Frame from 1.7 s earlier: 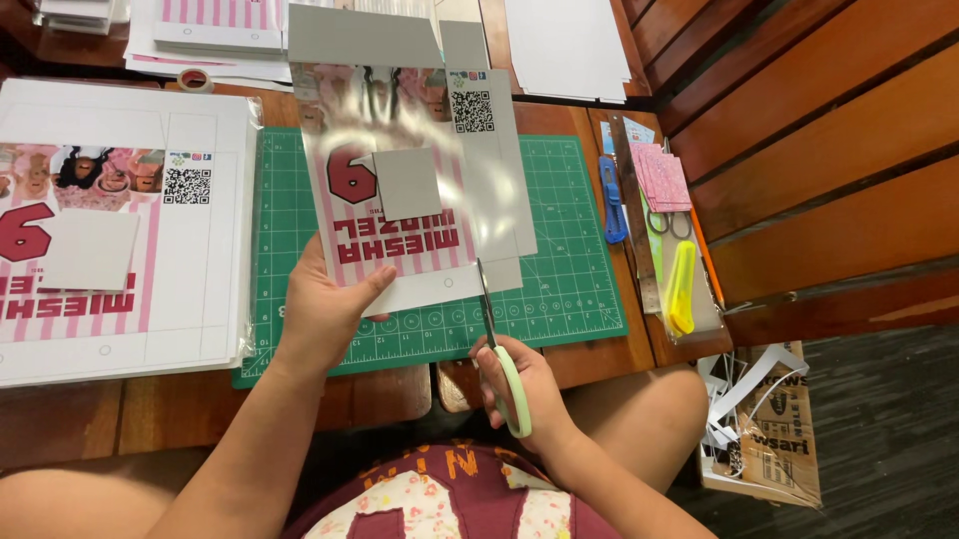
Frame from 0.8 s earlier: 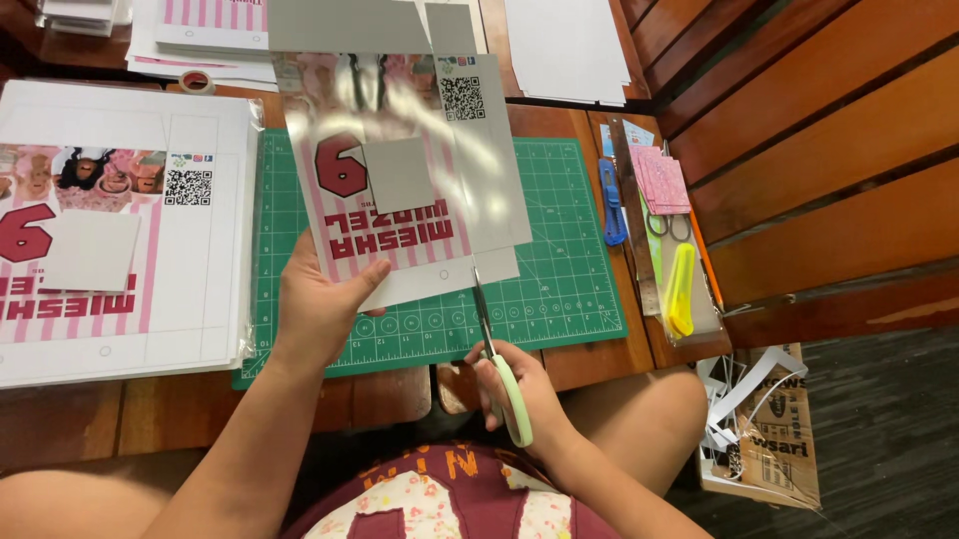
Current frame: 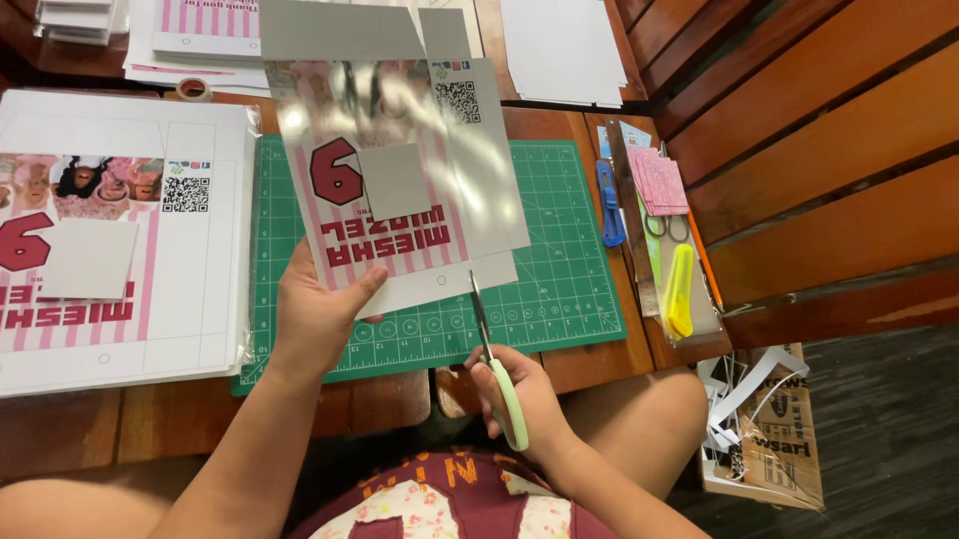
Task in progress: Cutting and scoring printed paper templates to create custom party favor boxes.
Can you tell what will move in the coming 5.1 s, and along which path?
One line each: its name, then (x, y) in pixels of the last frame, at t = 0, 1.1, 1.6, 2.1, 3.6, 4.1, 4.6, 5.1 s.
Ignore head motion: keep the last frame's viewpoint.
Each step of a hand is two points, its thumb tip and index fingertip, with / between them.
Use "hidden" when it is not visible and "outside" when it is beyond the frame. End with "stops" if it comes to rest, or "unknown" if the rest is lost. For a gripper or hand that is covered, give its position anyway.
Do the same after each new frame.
pink striped printed box template: (394, 159) (408, 169) (411, 170) (410, 169) (422, 200) (416, 205) stops
light green handled scissors: (493, 362) (493, 357) (496, 354) (495, 355) (581, 275) stops
yellow utility knife: (680, 292) (680, 292) (680, 292) (680, 292) (680, 292) (682, 274) hidden (370, 272)
small white square pad: (394, 180) (407, 187) (408, 191) (409, 190) (412, 197) stops
left hand: (384, 270)/(356, 234) (392, 280)/(362, 238) (394, 284)/(366, 244) (395, 284)/(365, 243) (356, 236)/(346, 159) (380, 279)/(373, 233) (375, 278)/(367, 242) (376, 277)/(368, 241)
right hand: (471, 365)/(468, 371) (472, 358)/(468, 361) (474, 355)/(471, 360) (476, 355)/(472, 359) (633, 279)/(655, 263) (670, 288)/(695, 279) (623, 306)/(620, 247) (560, 309)/(564, 254)

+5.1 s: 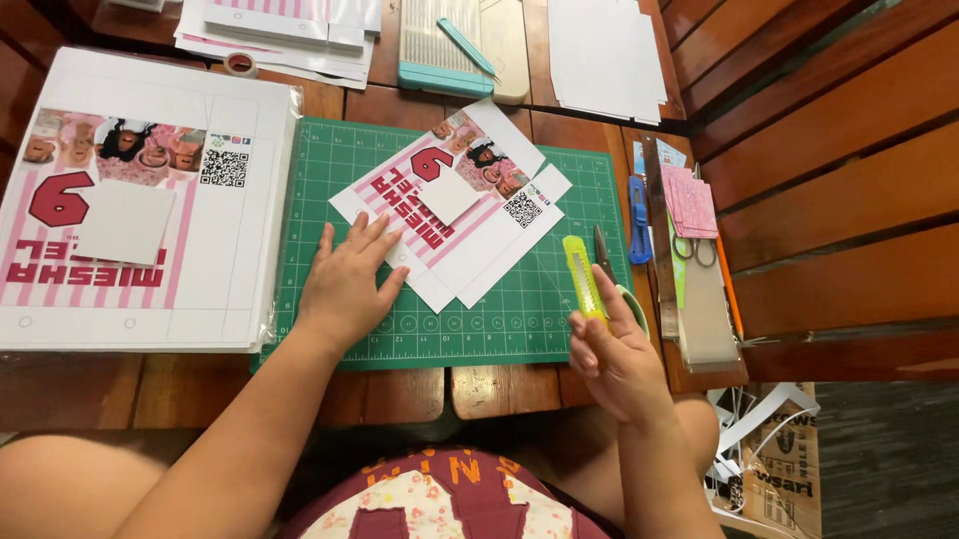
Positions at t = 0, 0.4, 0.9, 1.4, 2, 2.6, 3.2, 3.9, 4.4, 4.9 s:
yellow utility knife: (587, 293) (596, 293) (719, 292) (470, 287) (434, 278) (435, 281) (437, 284) (435, 291) stops
right hand: (590, 323)/(598, 267) (592, 318)/(597, 270) (815, 395)/(724, 269) (463, 275)/(467, 248) (454, 281)/(445, 260) (450, 287)/(442, 274) (449, 289)/(442, 273) (451, 292)/(445, 281) stops

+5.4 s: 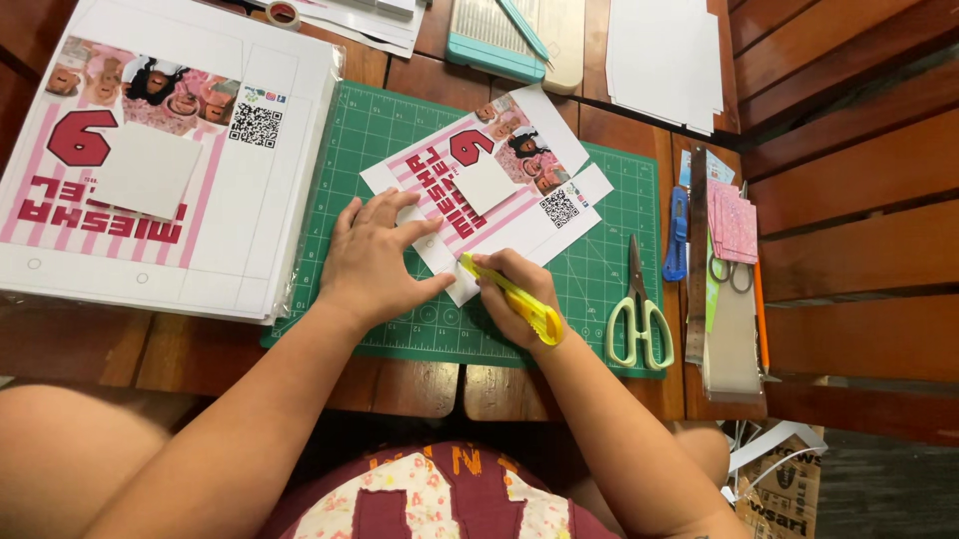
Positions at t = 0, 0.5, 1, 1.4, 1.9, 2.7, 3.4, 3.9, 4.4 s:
pink striped printed box template: (487, 193) (487, 193) (487, 193) (487, 193) (487, 193) (487, 193) (513, 211) (522, 227) (523, 226)
yellow utility knife: (512, 296) (516, 294) (514, 296) (517, 294) (512, 302) (581, 300) (672, 389) (603, 384) (595, 380)
small white square pad: (484, 184) (484, 184) (484, 184) (484, 184) (484, 184) (484, 184) (506, 213) (515, 236) (516, 236)
left hand: (450, 279)/(441, 225) (448, 281)/(442, 224) (446, 284)/(441, 223) (447, 283)/(441, 223) (448, 285)/(442, 223) (447, 254)/(434, 201) (456, 283)/(429, 262) (509, 325)/(511, 311) (514, 330)/(519, 316)
right hand: (482, 281)/(479, 273) (484, 275)/(479, 264) (482, 277)/(479, 269) (485, 275)/(480, 265) (479, 283)/(473, 272) (548, 274)/(550, 264) (661, 381)/(653, 352) (585, 358)/(601, 340) (583, 355)/(592, 342)

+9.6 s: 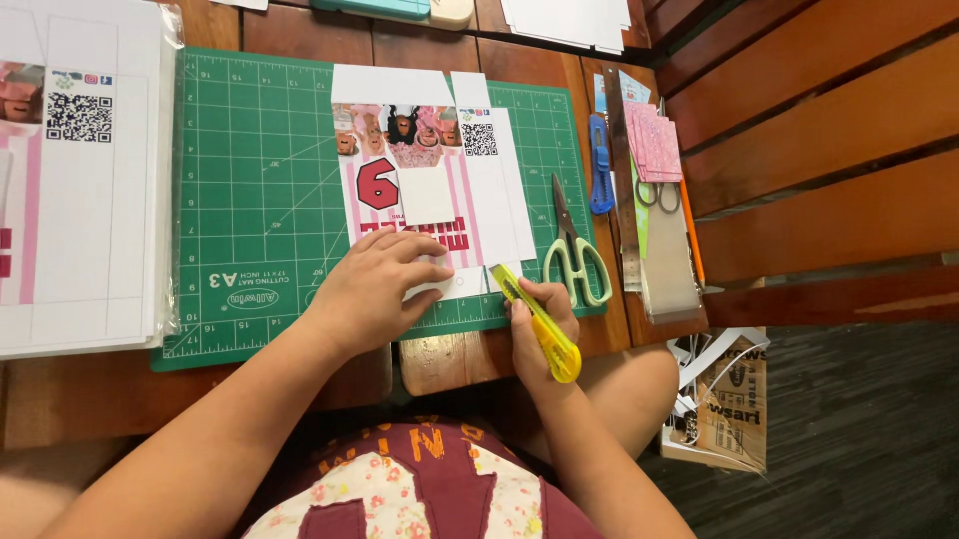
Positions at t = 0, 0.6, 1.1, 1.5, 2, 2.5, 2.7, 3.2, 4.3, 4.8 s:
yellow utility knife: (536, 322) (659, 299) (628, 276) (650, 277) (672, 280) (651, 255) (633, 243) (640, 238) stops
left hand: (439, 294)/(441, 282) (481, 275)/(488, 279) (488, 271)/(478, 275) (480, 266)/(478, 275) (483, 271)/(485, 276) (489, 269)/(495, 271) (487, 252)/(496, 256) (567, 298)/(559, 294) (438, 238)/(416, 170) (448, 227)/(415, 151)
right hand: (521, 299)/(523, 286) (702, 289)/(640, 286) (634, 260)/(650, 252) (647, 262)/(693, 230) (679, 259)/(731, 231) (659, 229)/(696, 216) (653, 220)/(711, 200) (592, 297)/(590, 294) (476, 100)/(477, 69) (424, 95)/(409, 53)

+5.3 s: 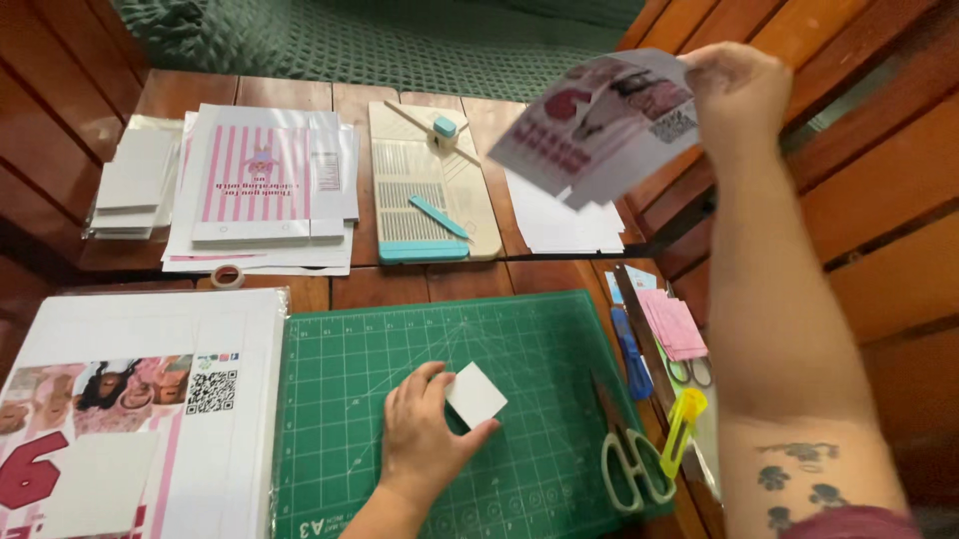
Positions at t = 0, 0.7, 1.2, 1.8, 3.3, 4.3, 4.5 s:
pink striped printed box template: (599, 127) (557, 188) (563, 196) stops
small white square pad: (475, 395) (472, 401) (475, 396) (475, 392) (477, 393) (483, 415) (483, 415)
left hand: (492, 425)/(450, 379) (491, 429)/(452, 383) (490, 424)/(455, 377) (488, 415)/(456, 370) (464, 398)/(457, 386) outside unknown
right hand: (686, 64)/(678, 65) (585, 236)/(572, 226) (571, 249)/(552, 238) (489, 469)/(486, 444) (489, 489)/(487, 490) (493, 482)/(493, 474) (490, 473)/(490, 471)

